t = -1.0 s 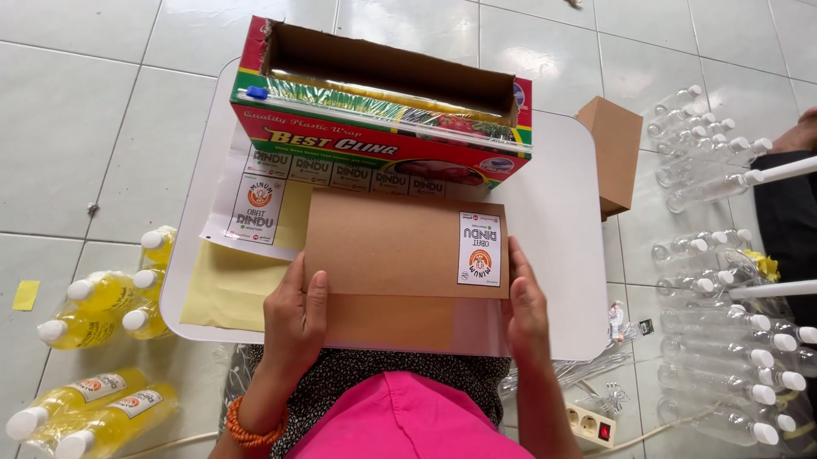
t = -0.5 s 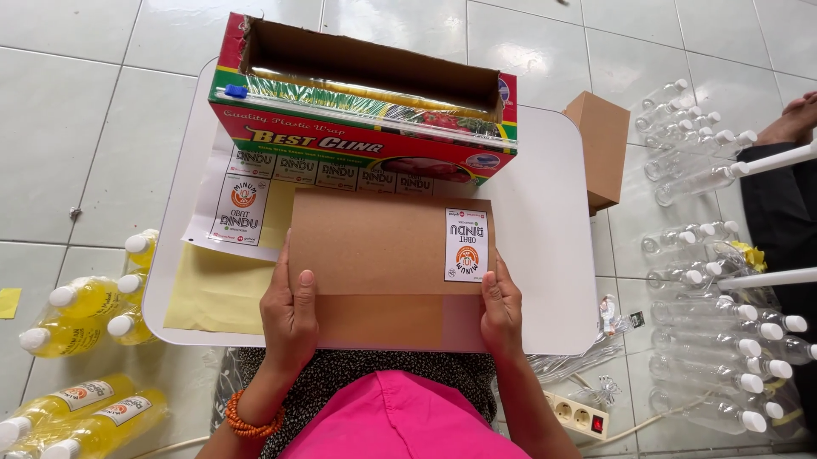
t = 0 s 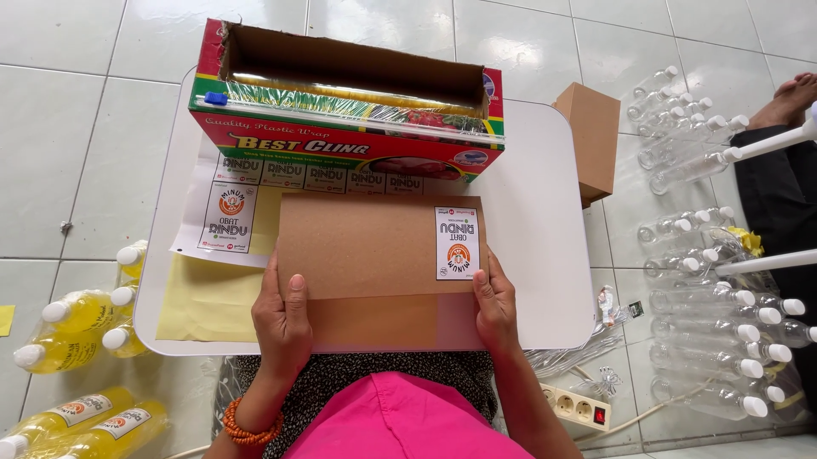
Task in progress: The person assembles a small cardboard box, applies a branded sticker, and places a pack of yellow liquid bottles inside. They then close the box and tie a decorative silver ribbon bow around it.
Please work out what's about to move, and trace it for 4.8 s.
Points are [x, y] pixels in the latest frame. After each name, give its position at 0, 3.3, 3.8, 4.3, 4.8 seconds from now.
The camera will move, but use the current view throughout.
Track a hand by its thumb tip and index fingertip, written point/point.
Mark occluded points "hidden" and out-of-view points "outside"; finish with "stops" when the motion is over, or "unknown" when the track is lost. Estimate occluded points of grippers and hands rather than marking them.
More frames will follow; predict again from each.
brown cardboard box with sticker: [380, 255] [416, 291] stops
silver ribbon pull bow: hidden [726, 324] [776, 295] [748, 86] [678, 14]
right hand: [477, 274]/[470, 243] [709, 332]/[701, 326] [762, 303]/[753, 294] [701, 129]/[701, 118] [625, 61]/[634, 47]

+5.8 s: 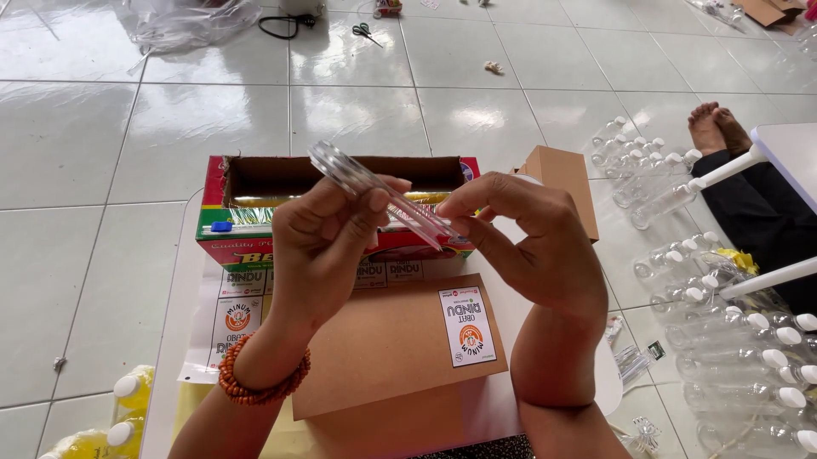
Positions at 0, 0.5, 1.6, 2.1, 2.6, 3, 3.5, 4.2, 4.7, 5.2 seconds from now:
silver ribbon pull bow: [347, 172] [343, 185] [345, 191] [371, 184] [355, 182] [314, 131] [306, 163] [258, 144] [222, 151] [308, 145]
left hand: [385, 207]/[393, 196] [386, 223]/[392, 221] [396, 232]/[408, 214] [414, 237]/[402, 217] [408, 229]/[392, 235] [369, 213]/[350, 221] [334, 205]/[308, 211] [315, 202]/[291, 212] [291, 202]/[269, 207] [344, 205]/[322, 227]
right hand: [456, 225]/[448, 213] [446, 247]/[455, 235] [431, 261]/[431, 233] [418, 244]/[422, 236] [405, 245]/[407, 234] [408, 246]/[412, 242] [440, 232]/[442, 227] [451, 218]/[458, 221] [480, 218]/[481, 215] [454, 215]/[471, 137]

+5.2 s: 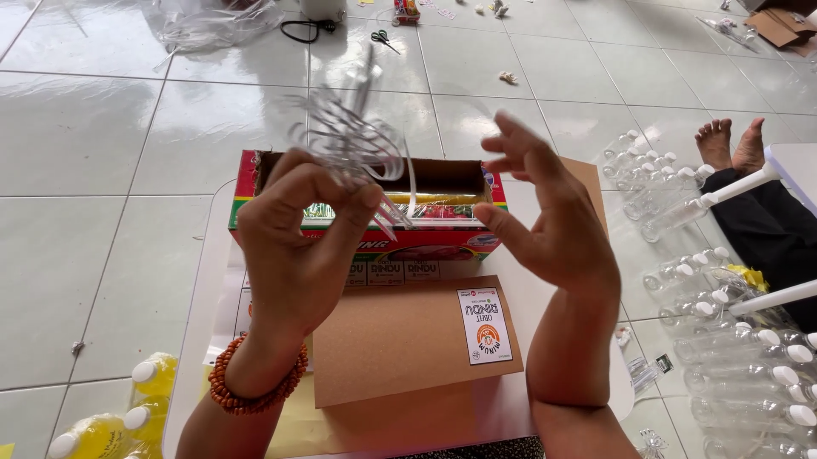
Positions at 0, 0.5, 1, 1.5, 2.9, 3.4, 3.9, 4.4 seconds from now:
silver ribbon pull bow: [347, 138] [381, 157] [344, 148] [356, 178] [377, 174] [370, 177] [377, 173] [391, 179]
left hand: [376, 197]/[355, 216] [394, 213]/[365, 229] [372, 199]/[345, 219] [388, 224]/[387, 204] [402, 211]/[402, 204] [387, 210]/[388, 192] [397, 206]/[399, 192] [407, 212]/[410, 198]
right hand: [477, 214]/[498, 139] [420, 278]/[426, 261] [426, 287]/[448, 286] [453, 314]/[457, 301] [434, 250]/[442, 247] [437, 249]/[444, 246] [441, 242]/[452, 242] [456, 231]/[462, 231]

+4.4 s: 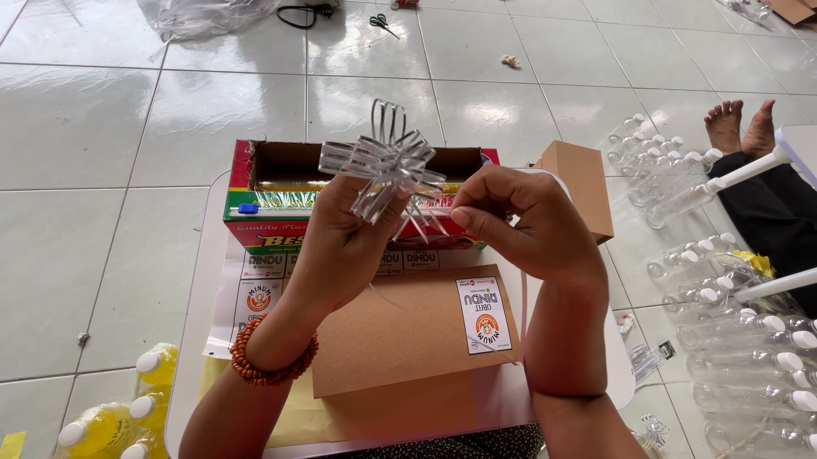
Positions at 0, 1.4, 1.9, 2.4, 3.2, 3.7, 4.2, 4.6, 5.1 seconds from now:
silver ribbon pull bow: [388, 166] [398, 157] [400, 160] [421, 161] [381, 144] [359, 140] [358, 136] [384, 140] [407, 166]
left hand: [405, 200]/[408, 186] [393, 180]/[400, 195] [393, 187]/[398, 145] [414, 199]/[414, 187] [389, 183]/[382, 154] [367, 164]/[368, 155] [365, 163]/[363, 168] [356, 153]/[357, 148] [389, 165]/[394, 165]
right hand: [456, 220]/[462, 220] [485, 192]/[485, 199] [482, 213]/[483, 218] [504, 208]/[499, 211] [437, 250]/[450, 254] [442, 225]/[448, 225] [410, 212]/[396, 201] [434, 211]/[440, 233] [521, 170]/[514, 190]

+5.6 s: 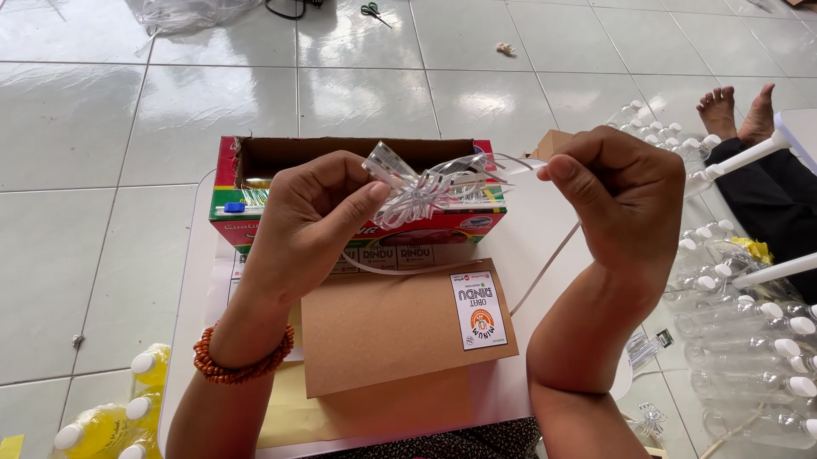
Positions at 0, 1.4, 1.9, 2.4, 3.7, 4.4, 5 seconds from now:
silver ribbon pull bow: [419, 191] [410, 264] [421, 275] [426, 250] [432, 225] [442, 239] [418, 198]
left hand: [387, 195]/[393, 190] [385, 264]/[413, 276] [405, 299]/[397, 288] [411, 262]/[403, 256] [403, 251]/[410, 237] [428, 287]/[423, 296] [386, 210]/[386, 206]
right hand: [551, 161]/[552, 172] [465, 214]/[453, 198] [433, 272]/[407, 234] [415, 249]/[406, 219] [439, 204]/[448, 202] [444, 211]/[453, 205] [456, 206]/[465, 199]

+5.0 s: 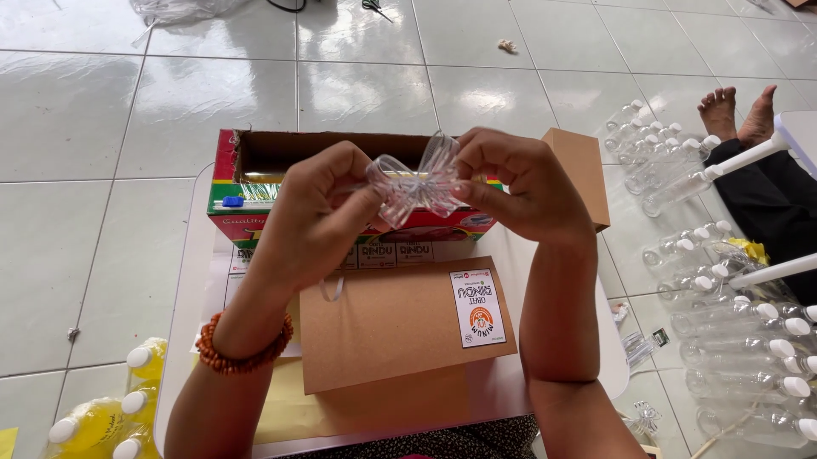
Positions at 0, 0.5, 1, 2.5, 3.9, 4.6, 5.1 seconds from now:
brown cardboard box with sticker: [407, 333] [407, 333] [407, 333] [372, 351] [403, 325] stops
silver ribbon pull bow: [416, 187] [430, 226] [407, 316] [419, 383] [414, 301] [407, 314] [410, 308]
left hand: [383, 198]/[383, 195] [398, 270]/[387, 280] [403, 413]/[401, 419] [334, 376]/[335, 378] [321, 323]/[324, 321] [325, 322]/[331, 325] [325, 314]/[326, 323]
right hand: [454, 195]/[463, 189] [464, 209]/[467, 198] [426, 285]/[426, 274] [449, 386]/[458, 389] [450, 296]/[450, 297] [457, 301]/[450, 313] [453, 301]/[457, 314]

